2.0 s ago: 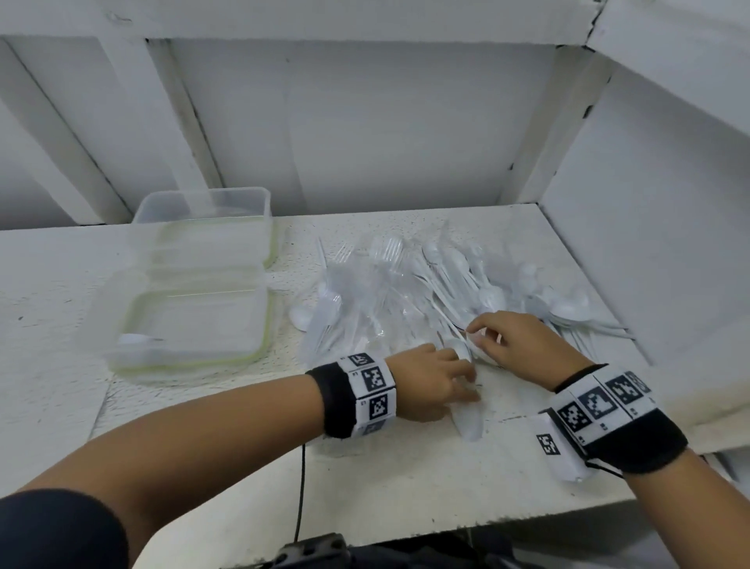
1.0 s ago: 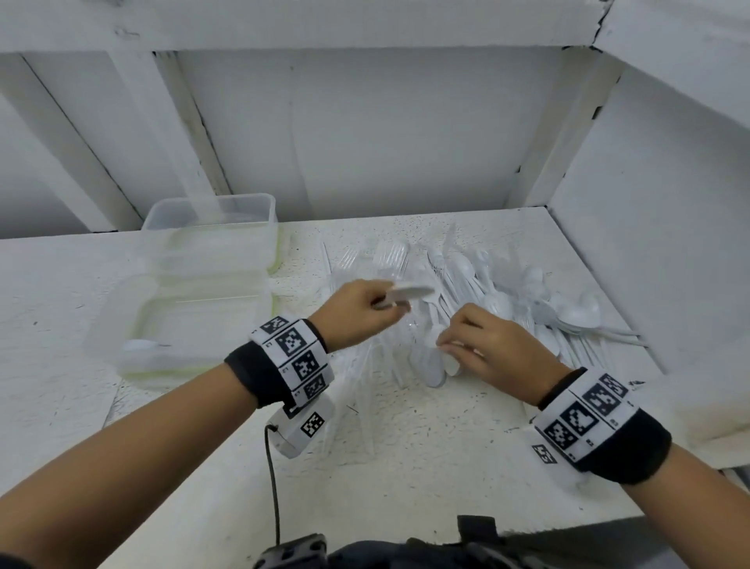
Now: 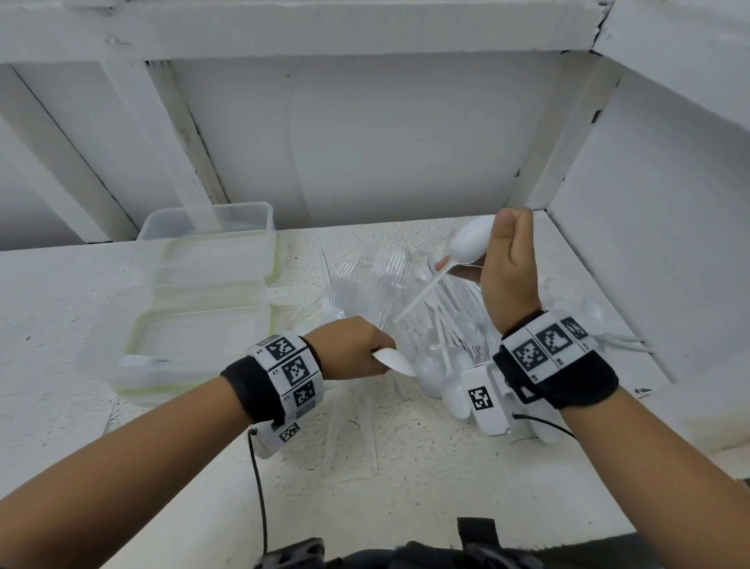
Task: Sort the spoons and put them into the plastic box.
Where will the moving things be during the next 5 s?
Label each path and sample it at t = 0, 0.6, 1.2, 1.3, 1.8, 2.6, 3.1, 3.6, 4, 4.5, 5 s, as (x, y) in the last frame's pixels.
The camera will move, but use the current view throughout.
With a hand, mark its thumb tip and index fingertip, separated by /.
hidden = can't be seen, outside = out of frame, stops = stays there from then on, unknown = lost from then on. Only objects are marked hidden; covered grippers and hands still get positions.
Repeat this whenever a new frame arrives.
white plastic spoons: (395, 360) (442, 365) (433, 337) (433, 339) (387, 326) (393, 304) (432, 348) (445, 375) (412, 293) (331, 240) (309, 244)
white plastic spoons: (457, 256) (470, 261) (488, 295) (474, 292) (445, 335) (441, 370) (525, 244) (492, 293) (487, 328) (446, 395) (400, 207)
left hand: (391, 366)/(387, 365) (431, 362)/(449, 348) (441, 354)/(445, 337) (431, 349)/(432, 335) (379, 328)/(384, 331) (386, 307)/(389, 320) (423, 356)/(413, 356) (432, 376)/(436, 356) (432, 322)/(428, 300) (368, 257)/(349, 258) (349, 268)/(329, 265)
right hand: (499, 211)/(488, 224) (456, 274)/(459, 244) (486, 301)/(482, 310) (479, 307)/(474, 317) (464, 351)/(469, 364) (446, 381)/(453, 370) (497, 256)/(499, 262) (482, 307)/(472, 300) (469, 348)/(473, 357) (447, 402)/(445, 394) (383, 223)/(403, 253)

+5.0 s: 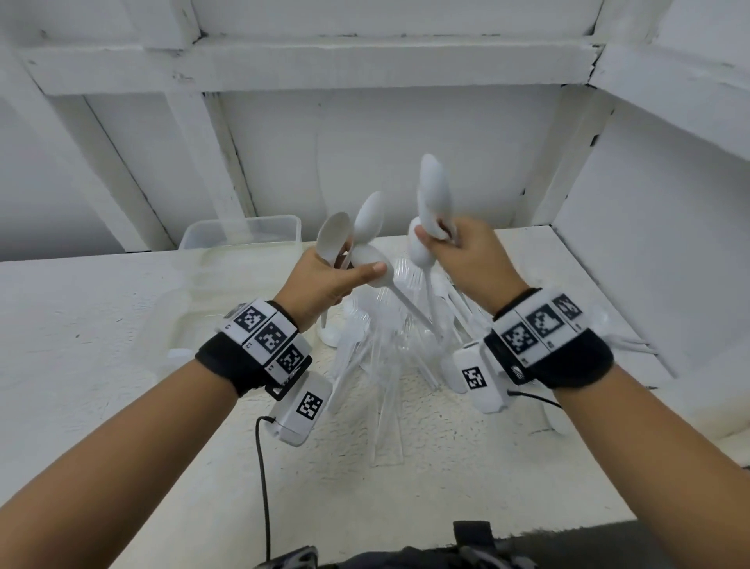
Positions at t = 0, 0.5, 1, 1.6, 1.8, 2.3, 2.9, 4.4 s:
white plastic spoons: (354, 242) (330, 249) (335, 273) (342, 272) (338, 279) (332, 290) (339, 302) (332, 287)
white plastic spoons: (431, 211) (382, 226) (410, 214) (388, 211) (379, 213) (358, 216) (360, 220) (347, 227)
left hand: (384, 266)/(366, 263) (362, 280)/(356, 268) (331, 266)/(337, 294) (335, 262)/(354, 271) (336, 253)/(348, 263) (356, 269)/(365, 289) (358, 286)/(360, 276) (342, 277)/(354, 277)
right hand: (415, 226)/(434, 250) (354, 261)/(365, 277) (381, 240)/(382, 258) (362, 238)/(362, 254) (361, 241)/(362, 256) (348, 247)/(344, 263) (348, 245)/(349, 263) (369, 255)/(355, 247)

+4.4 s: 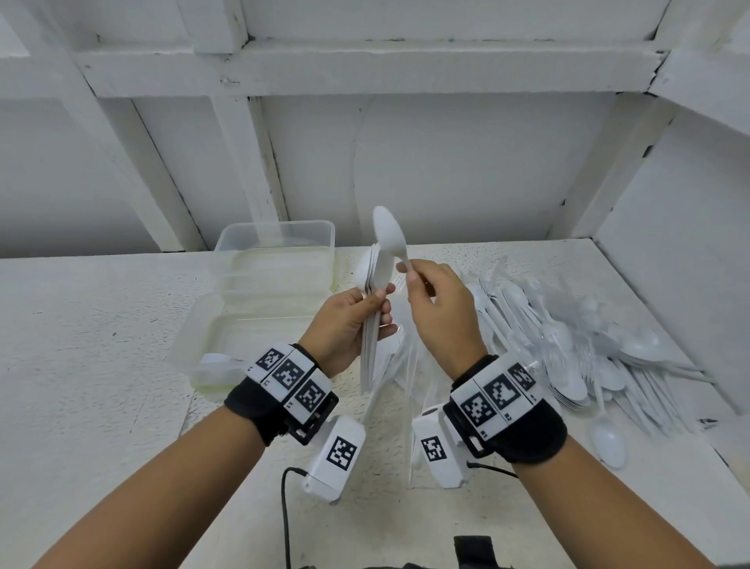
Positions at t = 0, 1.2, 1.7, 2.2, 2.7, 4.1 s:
white plastic spoons: (374, 299) (363, 274) (361, 286) (344, 277) (265, 272) (249, 355)
white plastic spoons: (393, 238) (363, 274) (361, 286) (344, 277) (265, 272) (254, 364)
left hand: (384, 289)/(397, 290) (365, 265)/(405, 292) (338, 240)/(362, 254) (328, 231)/(340, 246) (220, 225)/(237, 245) (203, 256)/(207, 253)
right hand: (415, 268)/(400, 259) (369, 304)/(369, 283) (375, 306)/(364, 282) (358, 295)/(354, 272) (305, 278)/(291, 264) (267, 315)/(263, 308)

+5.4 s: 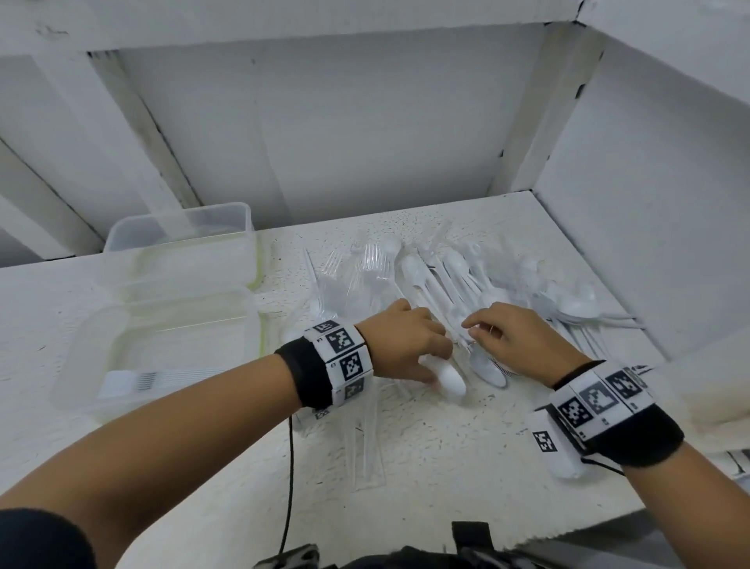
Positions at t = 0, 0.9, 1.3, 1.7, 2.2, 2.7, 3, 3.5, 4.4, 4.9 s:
white plastic spoons: (445, 375) (367, 271) (324, 280) (343, 284) (343, 287) (335, 256) (330, 255) (403, 235) (395, 259) (327, 256)
white plastic spoons: hidden (421, 371) (445, 241) (437, 269) (416, 267) (482, 178) (444, 229) (465, 249) (464, 252) (413, 269)
left hand: (448, 376)/(449, 354) (383, 285)/(372, 277) (332, 297)/(332, 306) (351, 301)/(352, 307) (351, 303)/(354, 310) (362, 260)/(362, 275) (354, 271)/(353, 281) (415, 246)/(409, 260) (414, 286)/(400, 279) (349, 257)/(342, 257)
right hand: (469, 327)/(459, 324) (421, 357)/(402, 353) (450, 236)/(438, 240) (440, 281)/(446, 284) (417, 284)/(436, 293) (456, 194)/(454, 204) (447, 246)/(449, 232) (461, 265)/(457, 281) (454, 277)/(467, 287) (401, 271)/(425, 255)

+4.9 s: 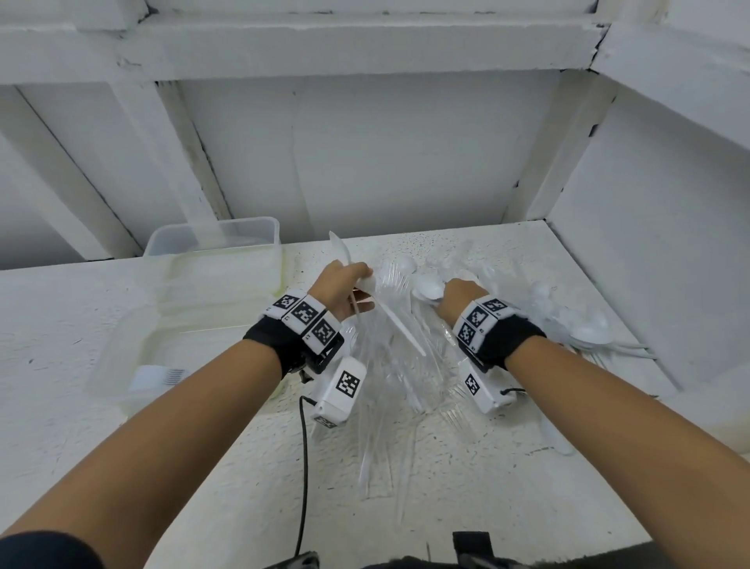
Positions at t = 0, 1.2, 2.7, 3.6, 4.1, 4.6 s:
white plastic spoons: (349, 270) (479, 312) (397, 250) (332, 302) (329, 284) (342, 305)
white plastic spoons: (429, 287) (516, 259) (481, 216) (371, 237) (372, 244) (374, 243)
left hand: (370, 272)/(364, 271) (457, 311)/(453, 312) (415, 273)/(405, 277) (326, 281)/(332, 301) (323, 280)/(333, 282) (342, 271)/(362, 281)
right hand: (418, 289)/(440, 275) (508, 276)/(503, 277) (473, 233)/(469, 248) (354, 261)/(371, 276) (357, 268)/(376, 282) (352, 264)/(366, 271)

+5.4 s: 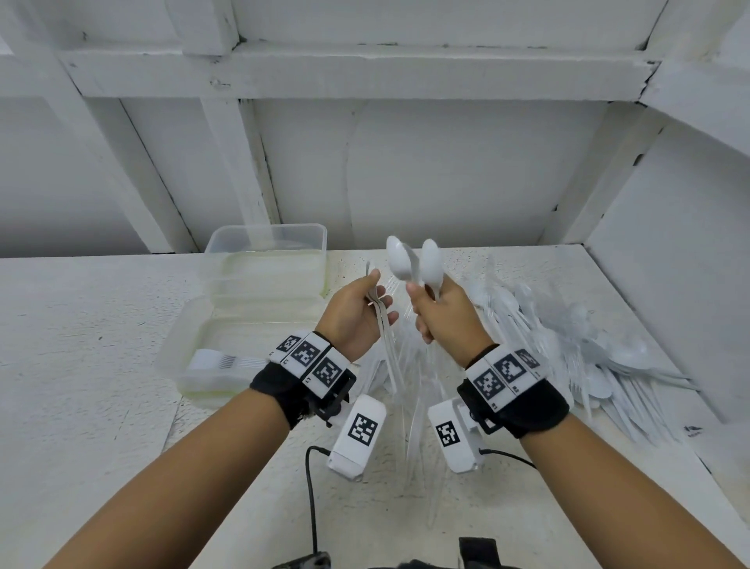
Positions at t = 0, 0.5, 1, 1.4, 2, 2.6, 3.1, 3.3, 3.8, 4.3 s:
white plastic spoons: (381, 317) (380, 314) (378, 312) (377, 310) (377, 304) (381, 302) (353, 285) (314, 278) (232, 306) (245, 358)
white plastic spoons: (416, 264) (395, 285) (413, 265) (391, 276) (390, 281) (381, 302) (353, 285) (314, 278) (232, 306) (245, 358)
left hand: (378, 271)/(383, 282) (376, 267)/(401, 288) (375, 275)/(385, 277) (381, 284)/(401, 289) (372, 267)/(390, 275) (366, 258)/(380, 271) (343, 258)/(344, 275) (309, 257)/(315, 267) (178, 299)/(172, 295) (177, 312)/(186, 313)
right hand: (409, 279)/(410, 284) (388, 295)/(387, 300) (415, 280)/(416, 272) (386, 289)/(393, 301) (401, 293)/(389, 283) (373, 311)/(388, 282) (369, 297)/(360, 271) (337, 291)/(326, 270) (258, 310)/(248, 295) (250, 355)/(244, 345)

